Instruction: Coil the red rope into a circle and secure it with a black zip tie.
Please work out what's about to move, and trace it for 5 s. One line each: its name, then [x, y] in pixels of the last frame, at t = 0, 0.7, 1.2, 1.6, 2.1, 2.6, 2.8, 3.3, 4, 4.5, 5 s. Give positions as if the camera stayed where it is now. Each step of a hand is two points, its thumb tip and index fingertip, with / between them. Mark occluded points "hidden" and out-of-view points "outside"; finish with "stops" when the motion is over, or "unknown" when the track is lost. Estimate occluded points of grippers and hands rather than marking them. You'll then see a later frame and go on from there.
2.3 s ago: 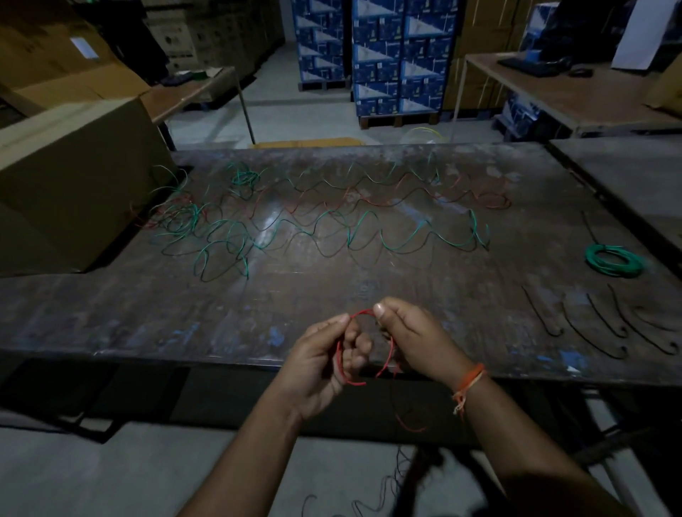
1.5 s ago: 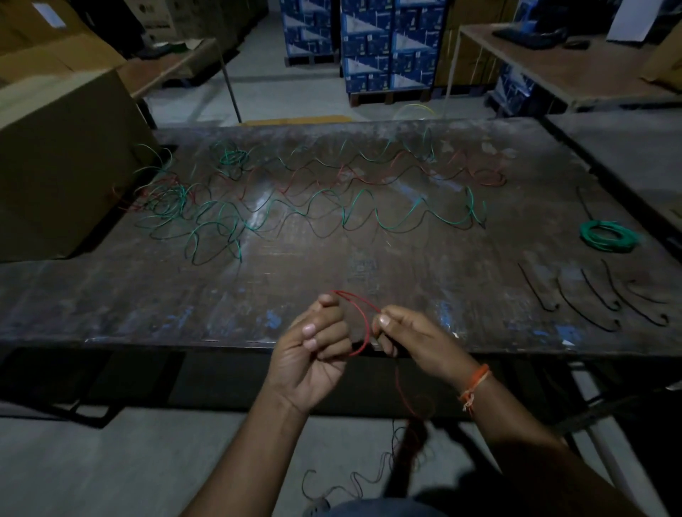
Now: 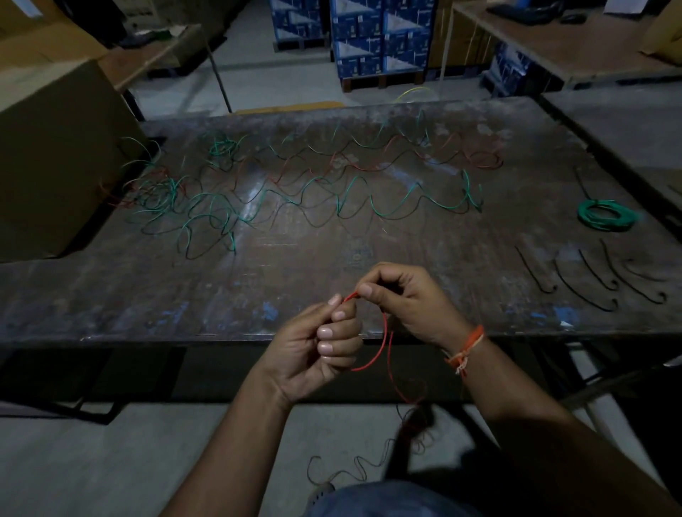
red rope: [360, 333] [298, 294] [355, 308] [364, 325] [379, 327] [431, 326] [441, 339] [438, 323] [397, 302] [374, 307] [299, 288]
left hand: [350, 301]/[349, 319] [279, 276]/[275, 274] [356, 299]/[369, 316] [351, 311]/[366, 324] [360, 311]/[381, 327] [405, 307]/[429, 313] [421, 308]/[433, 319] [420, 289]/[433, 306] [380, 280]/[397, 297] [354, 281]/[356, 307] [266, 263]/[272, 283]
right hand: [360, 288]/[359, 293] [393, 342]/[384, 332] [375, 289]/[365, 274] [366, 289]/[367, 307] [378, 290]/[376, 289] [424, 286]/[425, 295] [436, 294]/[437, 304] [466, 307]/[468, 305] [433, 321]/[419, 316] [374, 283]/[367, 279] [389, 344]/[386, 351]

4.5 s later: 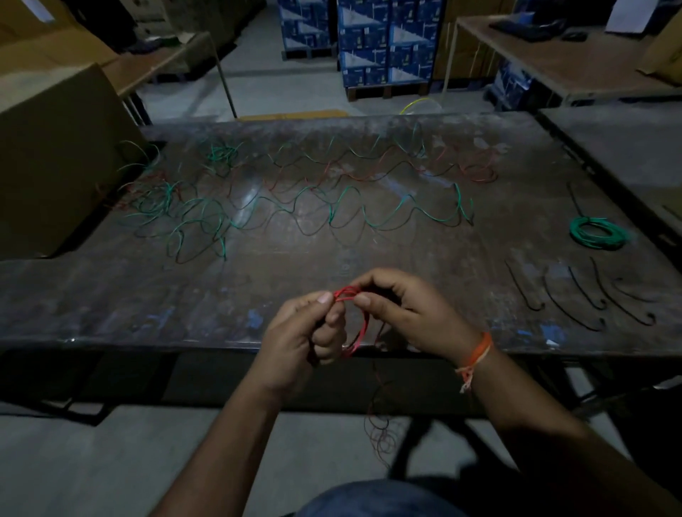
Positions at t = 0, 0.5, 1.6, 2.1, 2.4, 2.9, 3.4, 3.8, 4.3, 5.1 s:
red rope: [350, 321] [279, 299] [295, 422] [308, 455] [316, 421] [332, 393] [283, 350] [295, 349] [339, 336] [426, 326]
left hand: [330, 294]/[330, 321] [245, 273]/[248, 294] [237, 424]/[245, 491] [249, 505]/outside [261, 454]/outside [291, 373]/[300, 414] [264, 314]/[291, 321] [281, 315]/[303, 340] [324, 315]/[338, 333] [405, 295]/[414, 316]
right hand: [352, 297]/[347, 292] [370, 358]/[366, 364] [409, 388]/[395, 382] [428, 446]/[415, 450] [421, 449]/[414, 451] [379, 409]/[373, 420] [346, 408]/[342, 400] [302, 307]/[301, 306] [342, 279]/[339, 321] [413, 289]/[415, 307]

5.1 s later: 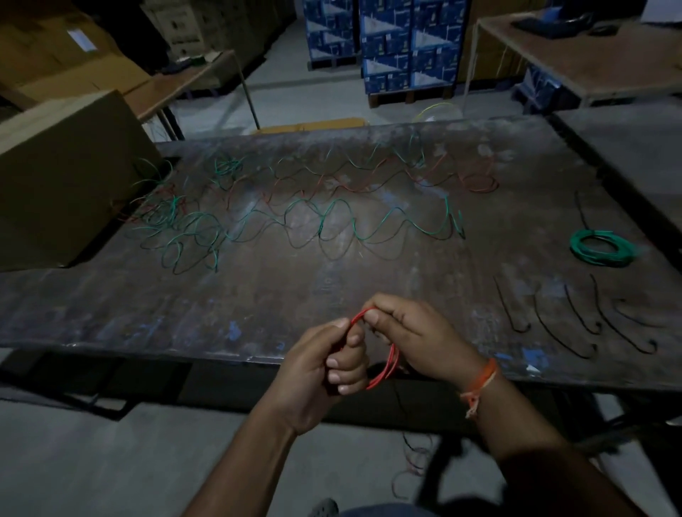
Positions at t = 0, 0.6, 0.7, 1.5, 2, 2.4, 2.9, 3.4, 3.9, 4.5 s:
red rope: [372, 350] [333, 320] [327, 321] [271, 308] [285, 317] [314, 328] [318, 332] [313, 340] [248, 311] [275, 325]
left hand: [349, 318]/[354, 340] [312, 291]/[314, 308] [303, 289]/[305, 306] [253, 286]/[268, 299] [279, 294]/[293, 316] [291, 301]/[294, 324] [300, 305]/[314, 324] [291, 308]/[292, 326] [222, 294]/[216, 303] [265, 299]/[276, 323]
right hand: [365, 310]/[368, 328] [349, 291]/[341, 309] [346, 294]/[335, 305] [319, 339]/[315, 343] [305, 315]/[304, 305] [327, 299]/[319, 294] [337, 307]/[328, 291] [333, 307]/[328, 319] [356, 378]/[348, 377] [298, 330]/[286, 326]

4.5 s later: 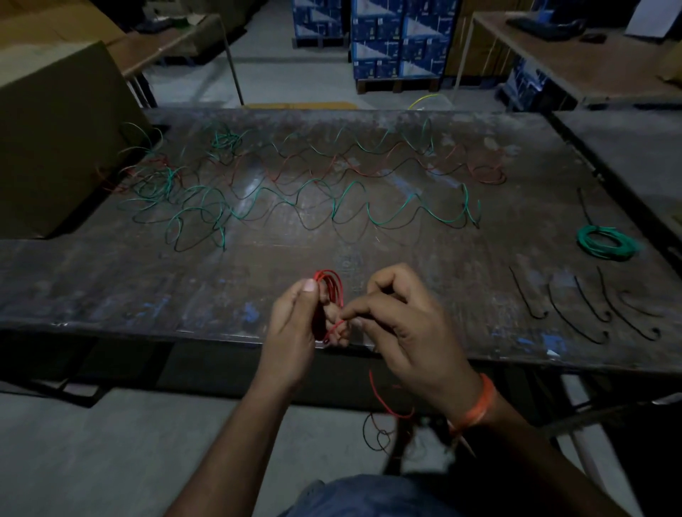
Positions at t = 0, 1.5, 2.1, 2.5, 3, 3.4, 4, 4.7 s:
red rope: [329, 305] [505, 314] [500, 342] [453, 380] [343, 480] [329, 506] [464, 391] [452, 311]
left hand: [313, 278]/[326, 303] [489, 284]/[511, 311] [474, 306]/[492, 333] [429, 334]/[435, 373] [310, 419]/[297, 470] [303, 432]/[298, 498] [422, 343]/[434, 378] [422, 288]/[442, 304]
right hand: [359, 310]/[344, 306] [533, 256]/[507, 305] [529, 285]/[498, 330] [485, 313]/[480, 362] [368, 402]/[363, 448] [361, 450]/[356, 478] [511, 381]/[491, 381] [519, 371]/[527, 369]

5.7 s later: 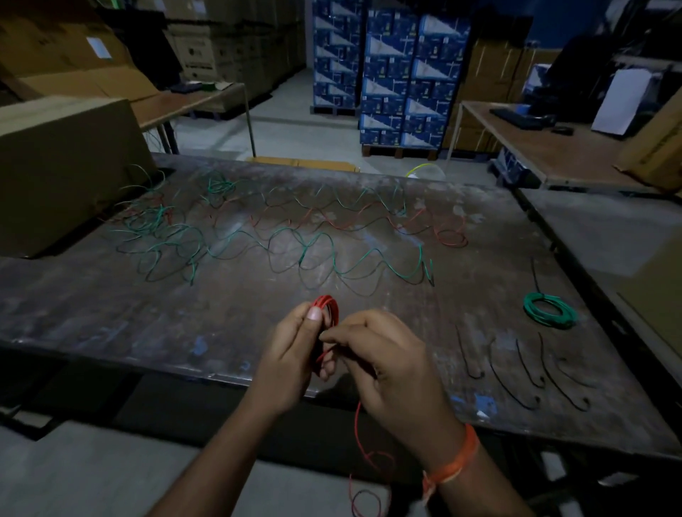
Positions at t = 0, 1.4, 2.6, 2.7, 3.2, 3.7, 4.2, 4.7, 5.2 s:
red rope: [326, 327] [367, 345] [363, 365] [364, 367] [370, 370] [387, 370] [341, 334] [361, 345] [383, 365]
left hand: [321, 308]/[326, 335] [350, 318]/[354, 340] [351, 323]/[360, 349] [352, 325]/[356, 350] [354, 333]/[351, 350] [365, 331]/[362, 348] [319, 305]/[326, 320] [344, 312]/[358, 337] [371, 338]/[375, 365]
right hand: [350, 342]/[329, 328] [387, 305]/[382, 338] [379, 313]/[375, 348] [381, 316]/[379, 352] [399, 335]/[396, 367] [419, 347]/[398, 365] [413, 413]/[406, 409] [383, 395]/[378, 391] [400, 346]/[406, 338]

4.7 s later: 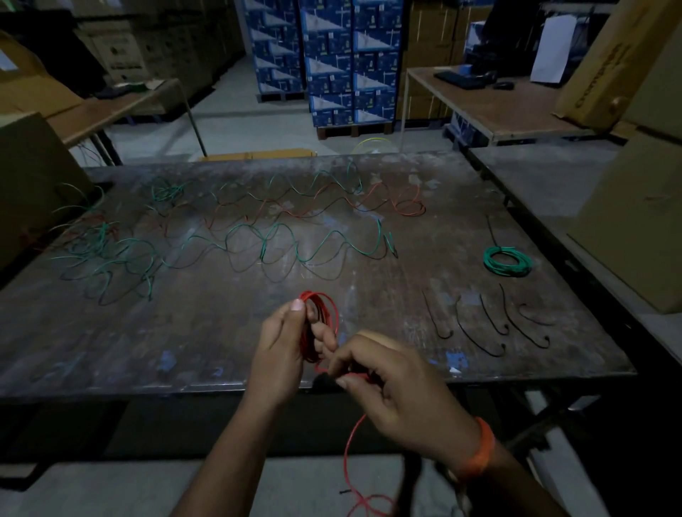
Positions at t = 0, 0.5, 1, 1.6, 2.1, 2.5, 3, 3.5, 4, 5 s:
red rope: [319, 328] [343, 344] [340, 347] [337, 357] [333, 351] [269, 331] [305, 330] [282, 327] [239, 340] [223, 344]
left hand: [299, 299]/[316, 322] [327, 320]/[336, 345] [316, 307]/[328, 334] [316, 318]/[326, 339] [310, 311]/[316, 335] [242, 307]/[246, 318] [294, 305]/[305, 335] [263, 295]/[266, 320] [227, 307]/[229, 326] [213, 310]/[211, 326]
right hand: [346, 373]/[338, 370] [356, 322]/[360, 313] [349, 316]/[338, 324] [344, 317]/[338, 333] [339, 314]/[335, 332] [340, 378]/[344, 380] [312, 320]/[312, 320] [288, 292]/[287, 296] [253, 295]/[257, 324] [226, 341]/[236, 323]

